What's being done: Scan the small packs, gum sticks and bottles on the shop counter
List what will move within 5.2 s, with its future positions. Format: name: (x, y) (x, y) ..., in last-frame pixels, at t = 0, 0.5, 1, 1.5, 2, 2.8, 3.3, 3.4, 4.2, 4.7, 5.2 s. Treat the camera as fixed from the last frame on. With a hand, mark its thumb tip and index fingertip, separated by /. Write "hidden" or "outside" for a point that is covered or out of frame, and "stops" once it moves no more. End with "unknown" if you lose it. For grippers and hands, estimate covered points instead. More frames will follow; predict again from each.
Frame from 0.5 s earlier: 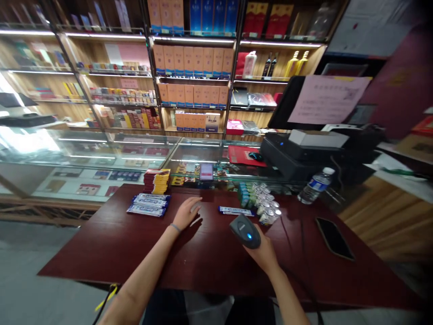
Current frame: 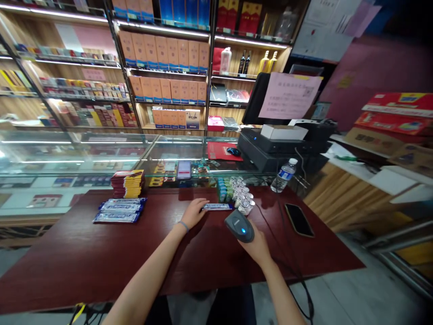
dark gray barcode scanner: (239, 226) (238, 227) (222, 224) (204, 228) (205, 228) (209, 224) (210, 223) (211, 222) (245, 225) (244, 225) (235, 224)
blue and white stick pack: (216, 208) (215, 208) (175, 204) (174, 208) (173, 206) (121, 207) stops
blue and white stick pack: (218, 205) (218, 205) (218, 205) (218, 205) (218, 205) (218, 205) (218, 205) (218, 205) (218, 205) (219, 208) (191, 204)
left hand: (206, 210)/(210, 201) (201, 204)/(205, 203) (171, 211)/(175, 205) (167, 214)/(172, 210) (164, 212)/(170, 209) (98, 218)/(110, 212) (100, 221)/(113, 211) (103, 219)/(115, 208) (206, 211)/(209, 204) (211, 211)/(214, 208) (184, 207)/(188, 209)
right hand: (240, 236)/(240, 222) (238, 236)/(238, 222) (222, 233)/(223, 222) (205, 239)/(206, 228) (206, 237)/(207, 224) (209, 232)/(211, 221) (210, 231)/(212, 220) (211, 231)/(212, 220) (245, 234)/(245, 224) (245, 235)/(246, 224) (234, 232)/(237, 220)

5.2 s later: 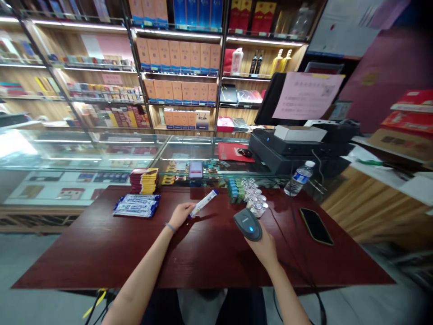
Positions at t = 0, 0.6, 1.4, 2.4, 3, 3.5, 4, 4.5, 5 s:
dark gray barcode scanner: (248, 225) (214, 225) (216, 225) (220, 218) (221, 218) (240, 222) (286, 235) (286, 235) (255, 225)
blue and white stick pack: (203, 203) (183, 205) (179, 202) (141, 196) stops
small silver-capped bottle with yellowish label: (256, 209) (256, 209) (256, 209) (256, 209) (256, 209) (256, 209) (256, 209) (255, 212) (203, 208)
left hand: (196, 205)/(199, 208) (176, 209)/(180, 208) (173, 208)/(177, 205) (131, 197)/(138, 195) (138, 196)/(142, 193) (191, 202)/(190, 197) (252, 221)/(250, 202) (256, 219)/(258, 206) (204, 212)/(199, 197)
right hand: (247, 233)/(250, 221) (215, 234)/(216, 220) (218, 233)/(219, 222) (218, 225)/(221, 215) (219, 225)/(221, 216) (239, 231)/(240, 220) (283, 243)/(288, 227) (283, 244)/(284, 232) (253, 231)/(256, 221)

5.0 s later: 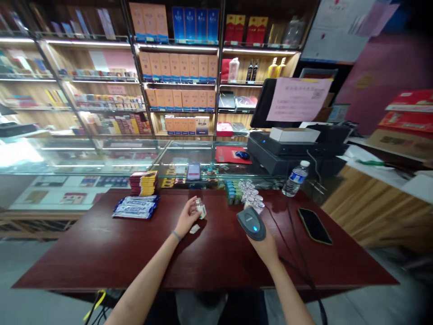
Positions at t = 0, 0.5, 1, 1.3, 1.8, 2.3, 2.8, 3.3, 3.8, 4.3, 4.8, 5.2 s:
dark gray barcode scanner: (251, 224) (209, 232) (206, 237) (209, 234) (217, 224) (219, 223) (220, 223) (251, 228) (282, 234) (280, 234) (247, 227) (215, 226)
small silver-capped bottle with yellowish label: (200, 209) (175, 206) (175, 206) (173, 202) (167, 191) (166, 187) stops
small silver-capped bottle with pink label: (258, 208) (258, 208) (258, 208) (258, 208) (258, 208) (258, 208) (258, 208) (258, 208) (258, 208) (260, 214) (196, 202) (176, 204)
left hand: (201, 212)/(196, 198) (171, 206)/(174, 197) (171, 205)/(174, 197) (172, 204)/(166, 194) (170, 194)/(166, 185) (169, 190)/(163, 181) (172, 195)/(163, 185) (229, 212)/(229, 202) (260, 217)/(256, 201) (261, 218)/(263, 207) (195, 204)/(187, 195) (175, 201)/(177, 198)
right hand: (249, 230)/(252, 220) (212, 239)/(211, 223) (213, 245)/(208, 234) (216, 241)/(210, 227) (218, 231)/(216, 219) (219, 229)/(218, 220) (220, 228)/(219, 219) (249, 235)/(249, 225) (279, 242)/(280, 229) (278, 242)/(280, 229) (246, 233)/(247, 222) (218, 233)/(216, 220)

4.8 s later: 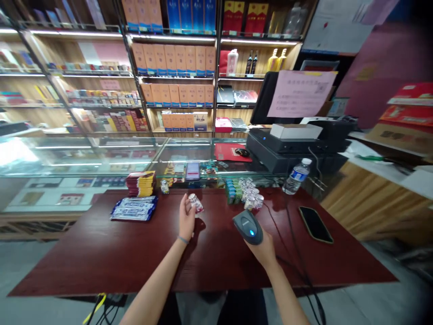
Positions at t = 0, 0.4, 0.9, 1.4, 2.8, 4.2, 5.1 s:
dark gray barcode scanner: (248, 227) (215, 228) (209, 235) (208, 232) (214, 227) (261, 226) (264, 226)
small silver-capped bottle with pink label: (196, 203) (176, 206) (176, 205) (174, 203) (174, 185) stops
small silver-capped bottle with yellowish label: (248, 204) (248, 204) (248, 204) (248, 204) (248, 204) (248, 204) (237, 207)
left hand: (194, 205)/(186, 196) (173, 202)/(176, 199) (173, 203)/(176, 199) (171, 202)/(173, 198) (174, 192)/(172, 184) (240, 213)/(239, 199) (238, 213)/(235, 202)
right hand: (246, 234)/(247, 223) (219, 235)/(217, 222) (215, 242)/(210, 230) (215, 239)/(211, 224) (218, 233)/(216, 220) (261, 234)/(262, 221) (264, 232)/(266, 220)

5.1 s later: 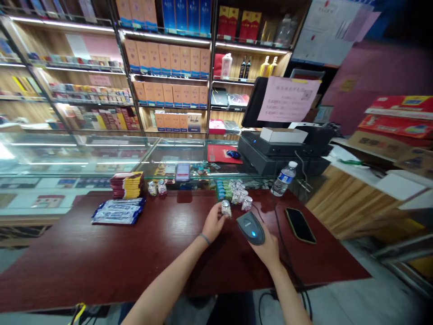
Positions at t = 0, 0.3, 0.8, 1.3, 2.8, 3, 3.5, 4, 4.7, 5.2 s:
dark gray barcode scanner: (251, 228) (222, 227) (196, 240) (195, 239) (205, 231) (206, 231) (241, 232) (273, 235) (269, 235) (219, 233)
small silver-capped bottle with yellowish label: (226, 209) (177, 205) (162, 206) hidden (150, 194) stops
small silver-capped bottle with pink label: (247, 203) (247, 203) (247, 203) (247, 203) (247, 203) (247, 203) (247, 203) (247, 203) (239, 207) (177, 206)
left hand: (227, 215)/(224, 204) (176, 210)/(177, 205) (160, 207)/(166, 206) unknown
right hand: (251, 234)/(253, 223) (225, 233)/(225, 221) (201, 246)/(198, 232) (202, 245)/(197, 232) (207, 238)/(205, 224) (208, 238)/(206, 226) (242, 239)/(242, 229) (272, 243)/(274, 232) (268, 243)/(269, 232) (222, 239)/(220, 226)

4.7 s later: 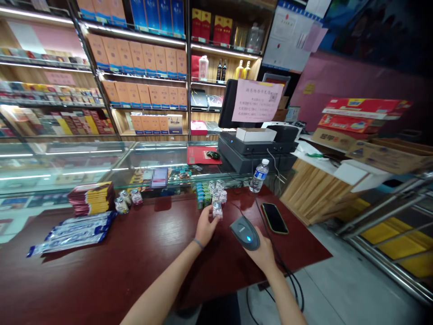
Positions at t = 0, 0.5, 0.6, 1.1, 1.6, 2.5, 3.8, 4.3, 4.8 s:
dark gray barcode scanner: (245, 233) (196, 238) (186, 240) (168, 253) (169, 250) (182, 238) (201, 235) (224, 233) (219, 230)
small silver-capped bottle with pink label: (217, 209) (151, 215) (141, 216) (137, 216) (133, 216) (134, 201) stops
left hand: (219, 215)/(215, 206) (147, 218)/(151, 211) (137, 217)/(142, 213) unknown
right hand: (245, 240)/(245, 230) (200, 244)/(198, 231) (191, 248)/(188, 233) (174, 259)/(170, 247) (176, 255)/(171, 241) (184, 245)/(181, 233) (201, 244)/(201, 233) (225, 242)/(224, 230) (219, 240)/(220, 229)

